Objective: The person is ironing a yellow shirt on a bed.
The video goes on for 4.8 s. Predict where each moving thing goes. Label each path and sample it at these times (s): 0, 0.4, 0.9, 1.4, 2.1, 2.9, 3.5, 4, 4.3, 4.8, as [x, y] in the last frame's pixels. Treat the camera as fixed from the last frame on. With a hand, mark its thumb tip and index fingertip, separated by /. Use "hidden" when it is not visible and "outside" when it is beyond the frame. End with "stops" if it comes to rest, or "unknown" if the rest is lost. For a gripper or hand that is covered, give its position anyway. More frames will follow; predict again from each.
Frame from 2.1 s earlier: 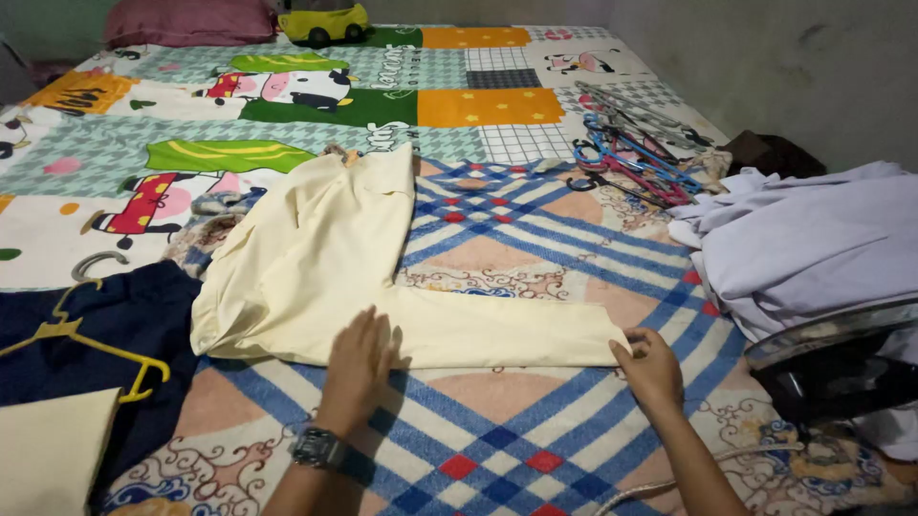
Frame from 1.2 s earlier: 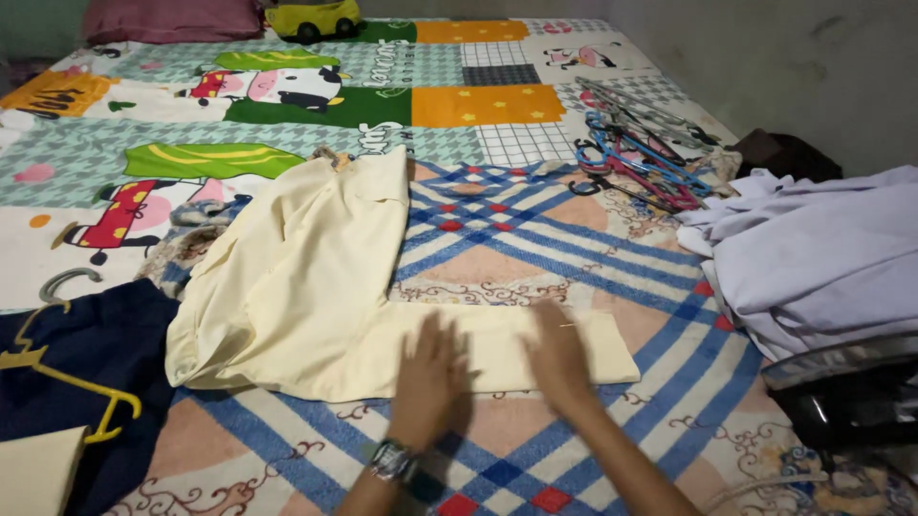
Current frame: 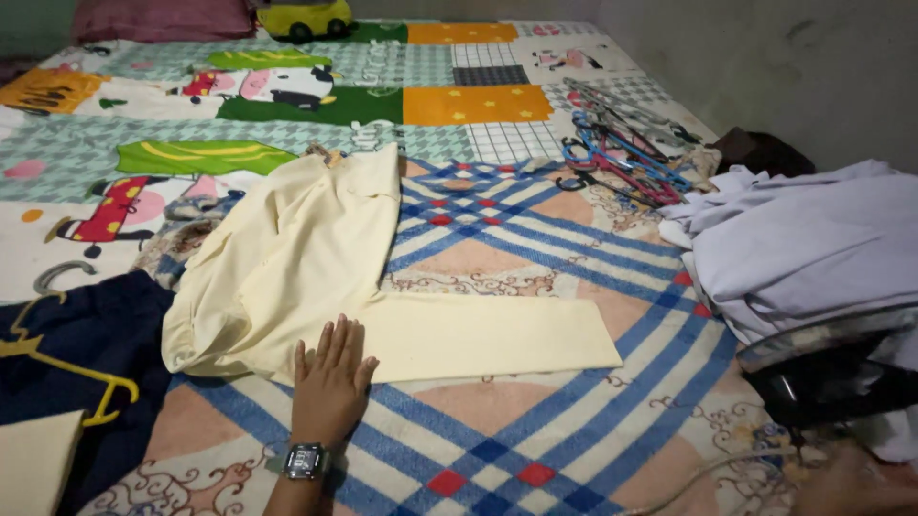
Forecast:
black and silver clothes iron: [835, 365] [835, 365] [632, 349] [515, 352] [391, 364] [493, 350] [566, 347] [439, 343] [371, 345] [486, 334]
left hand: [370, 361]/[354, 323] [369, 372]/[350, 334] [356, 366]/[348, 335] [341, 360]/[330, 333] [292, 368]/[288, 338] [291, 368]/[285, 338] stops
right hand: [844, 452]/[883, 452] [821, 398]/[834, 397] [655, 334]/[663, 308] [527, 337]/[528, 317] [404, 348]/[406, 333] [497, 331]/[506, 318] [570, 322]/[580, 318] [451, 323]/[458, 310] [383, 329]/[389, 315] [493, 317]/[502, 301]

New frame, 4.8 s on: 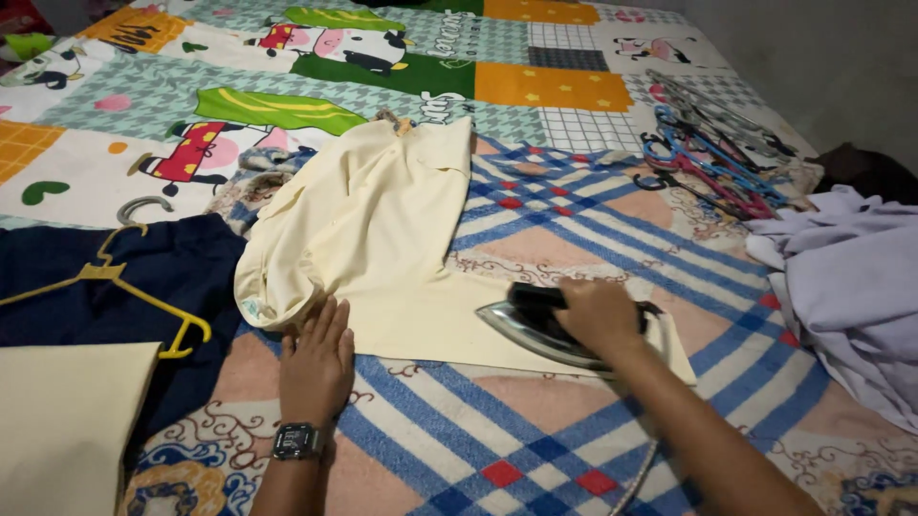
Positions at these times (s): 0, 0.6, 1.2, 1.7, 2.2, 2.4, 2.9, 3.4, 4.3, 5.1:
black and silver clothes iron: [556, 328] [663, 347] [524, 300] [514, 299] [641, 324] [648, 335] [550, 314] [460, 304] [651, 364] [477, 348]
right hand: [557, 311]/[568, 296] [669, 320]/[680, 314] [527, 282]/[537, 273] [516, 278]/[529, 272] [649, 298]/[659, 292] [658, 313]/[661, 297] [555, 292]/[561, 284] [460, 286]/[468, 275] [659, 339]/[669, 336] [481, 328]/[487, 317]

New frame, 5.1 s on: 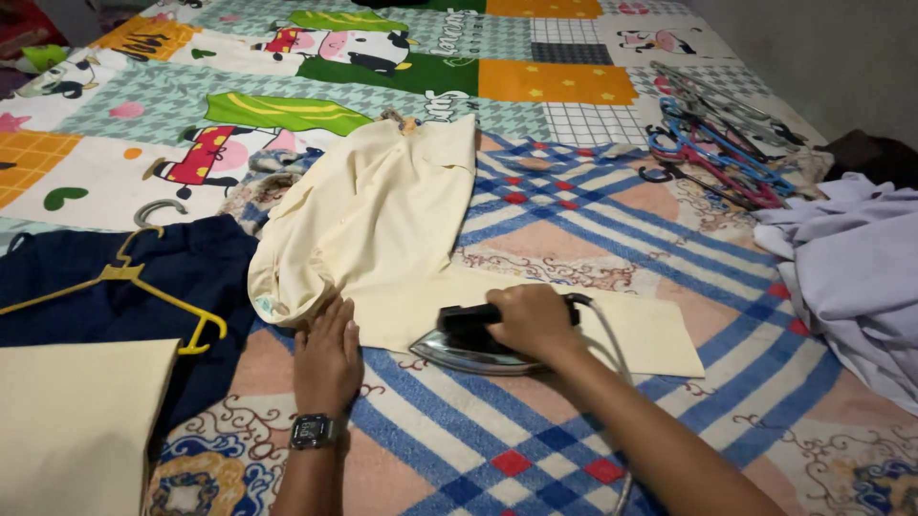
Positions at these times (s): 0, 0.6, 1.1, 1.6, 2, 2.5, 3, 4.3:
black and silver clothes iron: [488, 341] [534, 337] [650, 354] [543, 333] [446, 315] [590, 315] [781, 347] outside
left hand: [352, 325]/[348, 301] [368, 330]/[349, 302] [369, 333]/[350, 304] [351, 330]/[351, 302] [345, 330]/[345, 302] [344, 332]/[345, 305] [345, 335]/[346, 309] [298, 322]/[258, 311]
right hand: [491, 322]/[497, 311] [532, 322]/[542, 309] [653, 326]/[664, 325] [548, 309]/[557, 303] [446, 296]/[453, 286] [593, 291]/[601, 288] [812, 325]/[824, 330] outside

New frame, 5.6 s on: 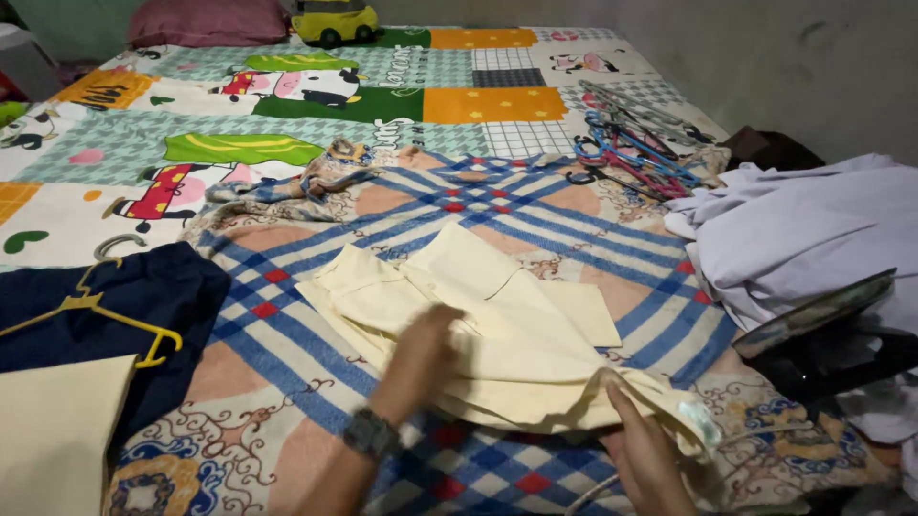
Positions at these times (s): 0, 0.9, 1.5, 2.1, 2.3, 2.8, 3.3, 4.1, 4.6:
pale yellow shirt: [495, 341] [492, 348] [506, 363] [533, 377] [543, 321] [543, 339] [552, 340] [496, 251] [478, 36]
left hand: [454, 356]/[464, 317] [321, 266]/[321, 265] [365, 385]/[400, 365] [361, 339]/[368, 344] [358, 339]/[359, 361] [405, 392]/[394, 401] [376, 352]/[382, 363] [289, 161]/[290, 157] [154, 27]/[124, 5]
right hand: [617, 390]/[601, 376] [682, 272]/[656, 263] [601, 397]/[601, 386] [713, 344]/[681, 329] [720, 349]/[694, 330] [676, 388]/[664, 392] [734, 365]/[699, 354] [678, 100]/[650, 94] unknown

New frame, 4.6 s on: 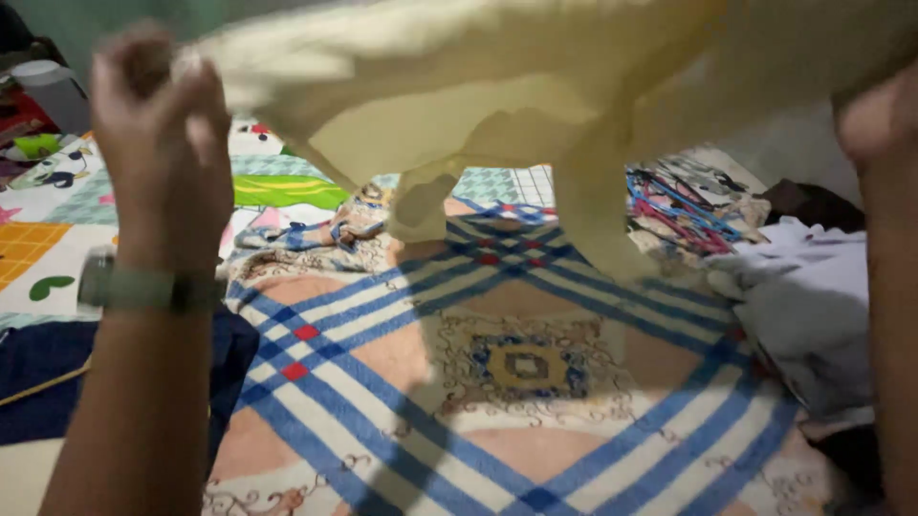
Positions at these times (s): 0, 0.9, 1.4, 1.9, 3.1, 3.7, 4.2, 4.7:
pale yellow shirt: [531, 93] [495, 362] [486, 370] [507, 358] [498, 355] [511, 353] [510, 347] [514, 345]
left hand: [213, 89]/[185, 68] [319, 457]/[305, 435] [334, 377]/[318, 362] [350, 322]/[341, 324] [368, 345]/[356, 342] [446, 349]/[430, 340] [416, 350]/[401, 343] [454, 399]/[433, 362]

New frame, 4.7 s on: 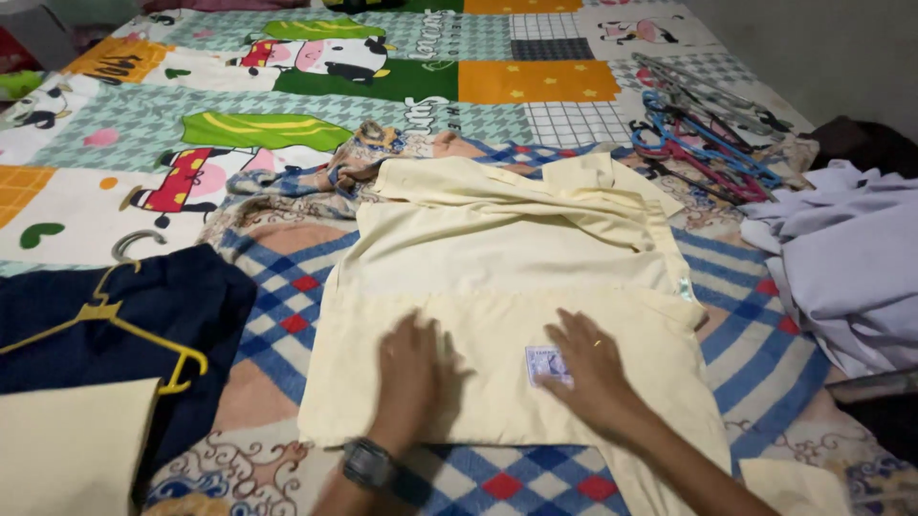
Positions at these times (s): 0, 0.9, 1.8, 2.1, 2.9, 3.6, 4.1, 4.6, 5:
black and silver clothes iron: [881, 411] [881, 411] [881, 411] [881, 411] [881, 411] [881, 411] [881, 411] [894, 351] [698, 364]
left hand: [447, 359]/[425, 321] [321, 415]/[294, 421] [294, 378]/[278, 365] [344, 317]/[343, 294] [405, 339]/[376, 307] [447, 357]/[414, 318] stops
right hand: [544, 376]/[553, 329] [684, 379]/[711, 367] [665, 352]/[679, 328] [611, 313]/[607, 288] [570, 357]/[580, 312] [605, 392]/[631, 343] outside outside [710, 333]/[729, 321]

